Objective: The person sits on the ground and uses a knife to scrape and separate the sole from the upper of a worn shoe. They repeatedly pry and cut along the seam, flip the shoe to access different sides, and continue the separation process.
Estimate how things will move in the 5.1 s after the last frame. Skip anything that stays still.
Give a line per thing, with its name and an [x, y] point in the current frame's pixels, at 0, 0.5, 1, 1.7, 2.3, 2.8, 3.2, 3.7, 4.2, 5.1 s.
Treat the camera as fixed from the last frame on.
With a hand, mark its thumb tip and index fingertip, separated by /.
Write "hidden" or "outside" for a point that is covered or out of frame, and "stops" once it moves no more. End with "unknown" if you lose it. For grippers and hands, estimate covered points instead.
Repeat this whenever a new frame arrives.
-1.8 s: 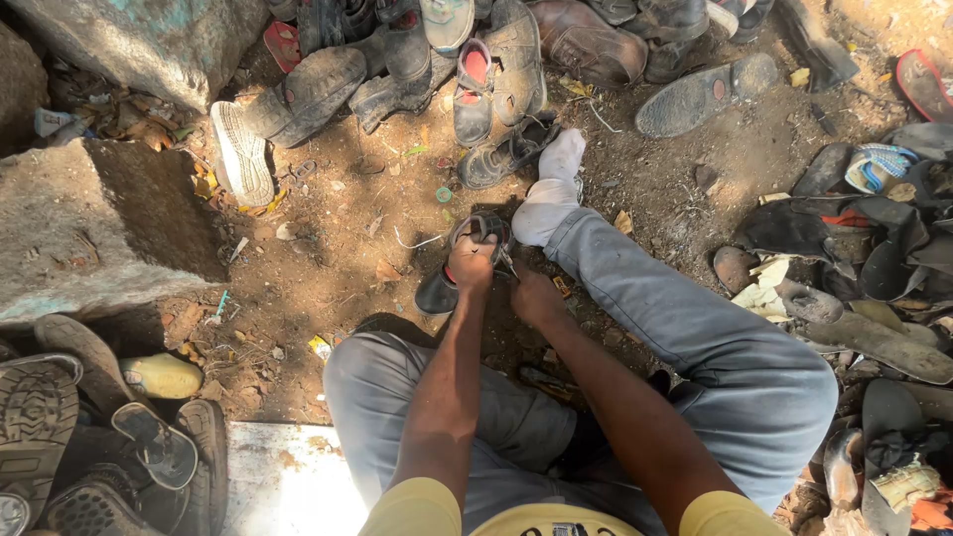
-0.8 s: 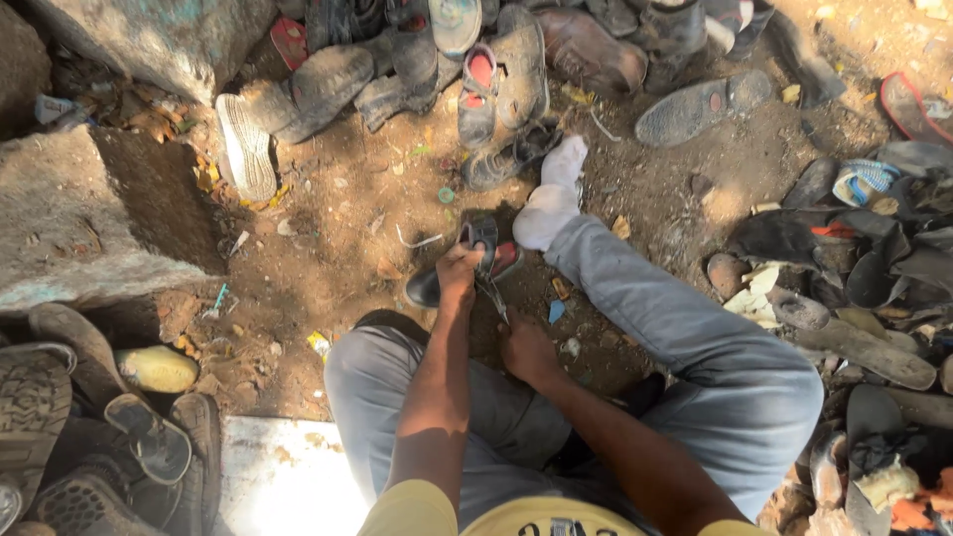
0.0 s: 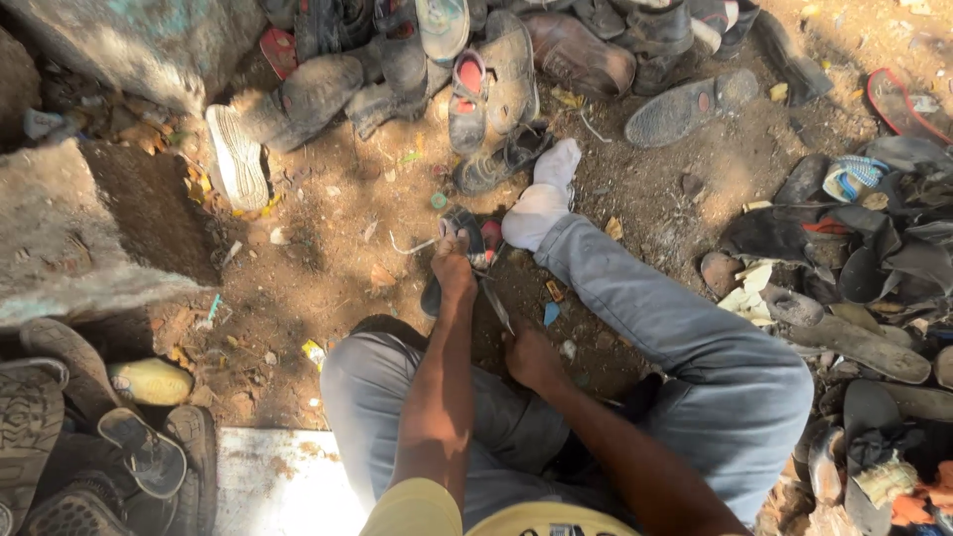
knife: [497, 308] [488, 323] [503, 299] [503, 321] [503, 321] [493, 334] [495, 330] [497, 325] [498, 310] [493, 296]
dark shoe sole: hidden hidden hidden hidden hidden hidden hidden [506, 268] [503, 252] [495, 247]
left hand: [461, 230]/[459, 220] [476, 232]/[475, 226] [485, 281]/[479, 272] [490, 276]/[483, 269] [493, 275]/[491, 271] [485, 269]/[485, 262] [486, 270]/[489, 266] [485, 264]/[486, 268] [485, 273]/[465, 267] [473, 273]/[465, 263]
right hand: [505, 333]/[510, 307] [499, 346]/[502, 332] [510, 320]/[515, 311] [510, 337]/[517, 321] [499, 327]/[507, 324] [490, 342]/[498, 334] [486, 339]/[490, 338] [489, 337]/[492, 334] [499, 343]/[504, 335] [505, 319]/[505, 290]

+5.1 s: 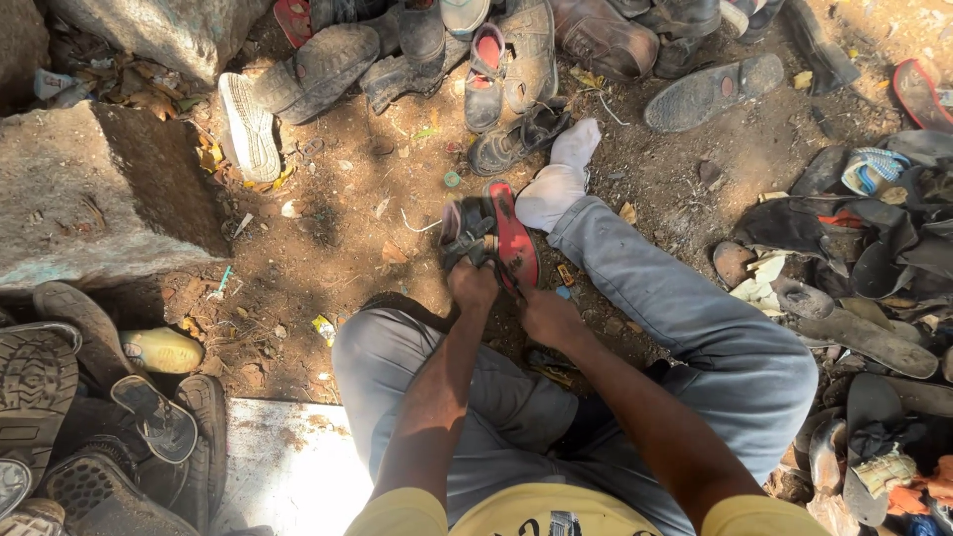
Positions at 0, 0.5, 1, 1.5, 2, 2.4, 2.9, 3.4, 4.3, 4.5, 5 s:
knife: [511, 283] [504, 283] [533, 288] [568, 295] [547, 308] [532, 295] hidden hidden [510, 279] stops
black shoe with red insole: [476, 234] [473, 241] [470, 261] [441, 254] [463, 235] [463, 233] [580, 175] hidden hidden hidden hidden
dark shoe sole: [514, 235] [513, 235] [508, 237] [525, 238] [514, 264] [514, 264] [520, 250] [526, 235] hidden hidden hidden
left hand: [491, 259]/[483, 250] [490, 269]/[479, 264] [483, 276]/[471, 281] [479, 266]/[459, 262] [495, 253]/[475, 243] [491, 242]/[480, 236] [682, 216]/[634, 185] [505, 242]/[497, 243] [176, 303]/[172, 303] [482, 197]/[465, 172] [516, 158]/[488, 143]
right hand: [522, 306]/[523, 278] [519, 304]/[513, 273] [512, 305]/[511, 291] [568, 315]/[575, 283] [552, 324]/[550, 310] [541, 314]/[540, 295] [541, 310]/[538, 308] [548, 302]/[547, 289] [523, 306]/[524, 285] stops

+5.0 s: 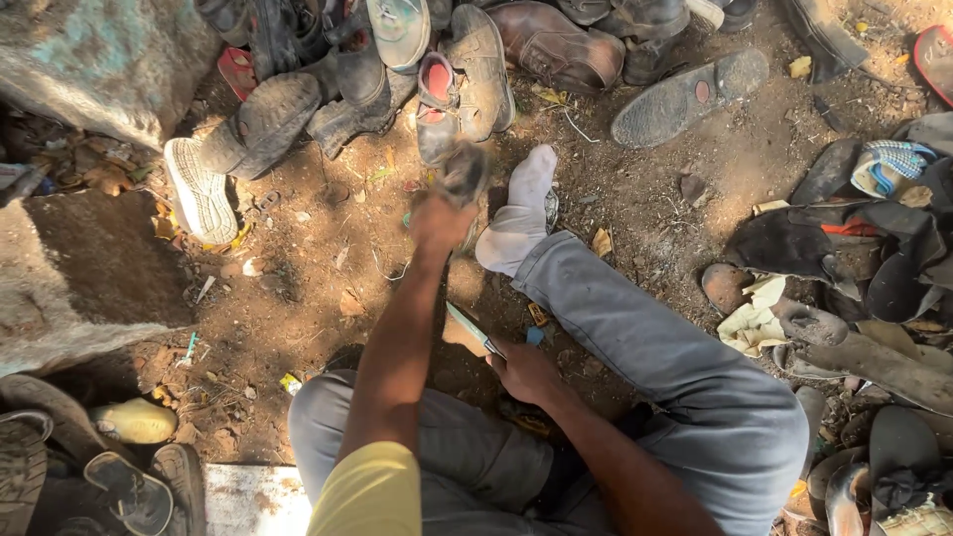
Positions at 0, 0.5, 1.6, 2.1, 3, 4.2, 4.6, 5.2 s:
knife: [472, 329] [476, 344] [452, 328] [456, 336] [441, 339] [457, 367] [456, 370] [452, 353]
dusty black strap shoe: [460, 179] [412, 266] [439, 261] [441, 255] [441, 262] stops
left hand: [474, 203]/[445, 189] [439, 280]/[394, 286] [454, 297]/[417, 280] [456, 295]/[418, 281] [453, 290]/[423, 289] [454, 288]/[423, 287] [452, 282]/[417, 278] [444, 284]/[410, 280]
right hand: [492, 359]/[495, 337] [495, 372]/[495, 356] [467, 342]/[465, 326] [473, 355]/[473, 333] [447, 354]/[449, 335] [459, 386]/[465, 377] [458, 393]/[467, 400] [447, 360]/[452, 347]

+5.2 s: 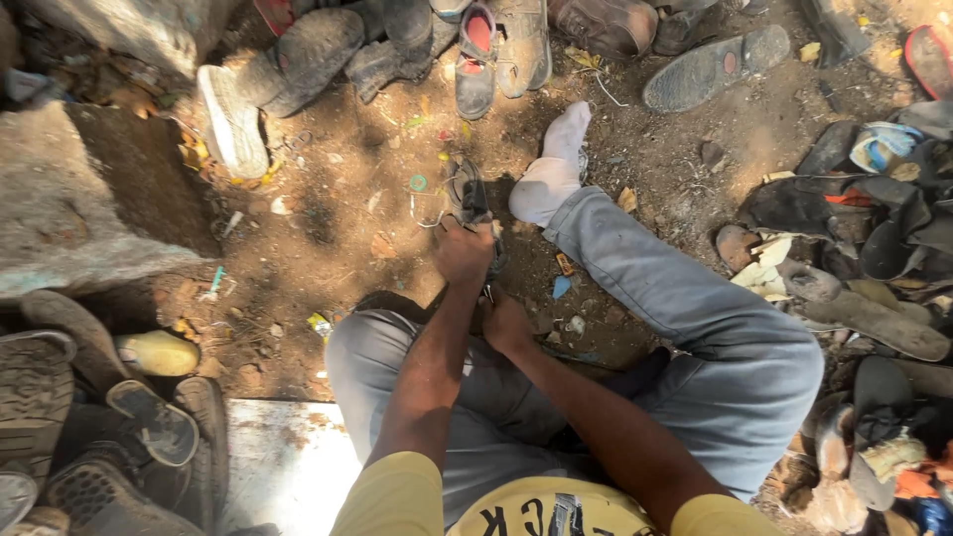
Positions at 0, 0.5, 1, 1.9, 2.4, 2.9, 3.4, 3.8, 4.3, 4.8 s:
knife: [488, 292] [531, 273] [525, 283] [507, 287] [526, 258] [526, 256] [525, 263] [520, 263] [519, 290] [515, 290]
dusty black strap shoe: [472, 205] [474, 235] [465, 225] [456, 227] [480, 245] [476, 247] [478, 250] [478, 250] stops
left hand: [483, 225]/[448, 221] [525, 275]/[515, 230] [510, 233]/[493, 225] [506, 224]/[486, 228] [516, 253]/[489, 206] [520, 236]/[504, 214] [508, 229]/[499, 218] [496, 221]/[495, 212] [496, 227]/[493, 221] [491, 231]/[494, 222]
right hand: [484, 297]/[486, 287] [536, 286]/[533, 271] [533, 302]/[540, 285] [510, 308]/[517, 297] [535, 280]/[534, 249] [534, 273]/[534, 251] [534, 287]/[536, 264] [529, 289]/[531, 265] [528, 312]/[533, 293] [522, 313]/[528, 303]

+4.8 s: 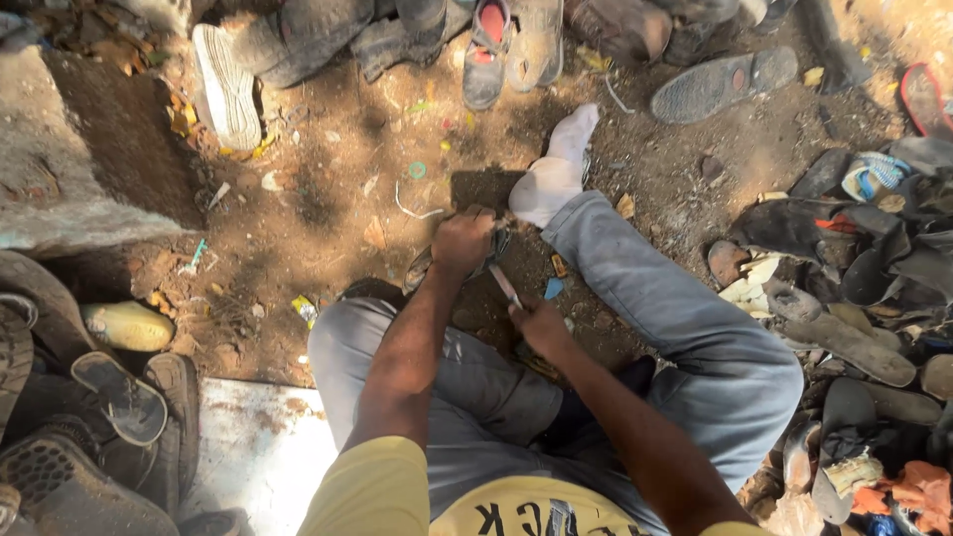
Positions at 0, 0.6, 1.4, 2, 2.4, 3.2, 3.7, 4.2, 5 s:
knife: [505, 286] [502, 289] [493, 278] [528, 285] [519, 259] [510, 284] [505, 309] [490, 329] [507, 314]
dusty black strap shoe: [469, 250] [465, 246] [474, 242] [493, 231] [487, 233] [478, 234] [482, 240] [501, 266] [489, 239]
left hand: [486, 225]/[490, 216] [490, 222]/[489, 226] [500, 215]/[488, 218] [524, 235]/[485, 192] [512, 216]/[463, 192] [504, 214]/[449, 188] [504, 213]/[451, 188] [524, 235]/[478, 197] [495, 255]/[460, 239]
right hand: [510, 310]/[517, 300] [502, 308]/[513, 296] [497, 306]/[504, 304] [525, 300]/[532, 286] [518, 276]/[523, 260] [514, 297]/[515, 281] [512, 334]/[522, 300] [496, 358]/[503, 325] [518, 333]/[513, 305]

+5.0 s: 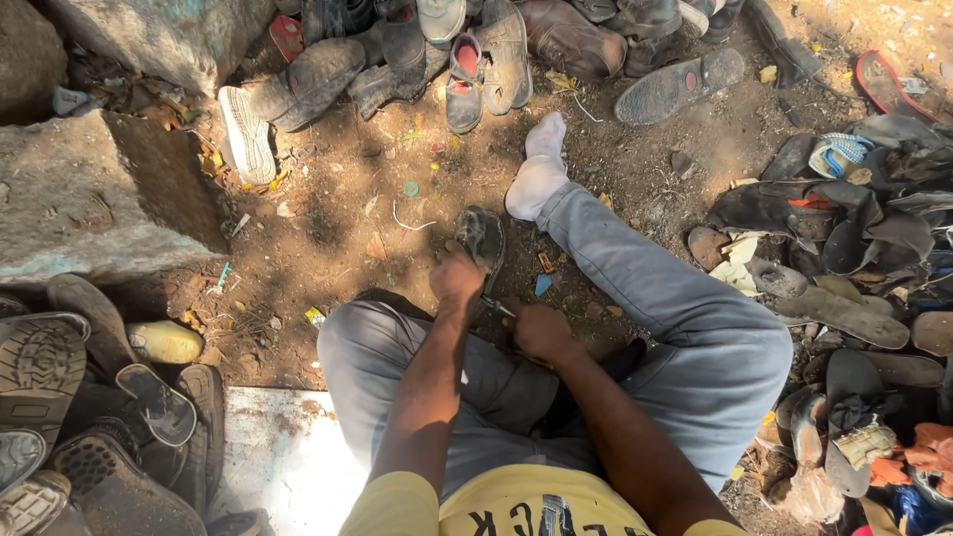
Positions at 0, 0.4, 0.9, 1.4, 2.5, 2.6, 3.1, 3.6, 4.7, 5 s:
knife: [499, 308] [506, 292] [507, 283] [514, 310] [497, 313] [497, 317] [504, 307] [529, 313] [518, 290] [529, 281]
dusty black strap shoe: [479, 246] [480, 218] [480, 224] [478, 224] [484, 234] [481, 232] [483, 229] [485, 233] [503, 239] [490, 241]
left hand: [486, 259]/[453, 248] [492, 225]/[454, 218] [491, 232]/[465, 235] [489, 230]/[466, 237] [479, 221]/[437, 215] [513, 243]/[485, 199] [505, 277]/[491, 266] [525, 291]/[516, 265] [519, 254]/[505, 251] [496, 302]/[495, 287]
right hand: [510, 324]/[504, 299] [511, 307]/[516, 295] [510, 294]/[514, 277] [523, 335]/[527, 301] [495, 326]/[502, 305] [498, 337]/[504, 320] [505, 326]/[511, 309] [526, 327]/[532, 313] [513, 326]/[530, 296] [527, 314]/[542, 290]

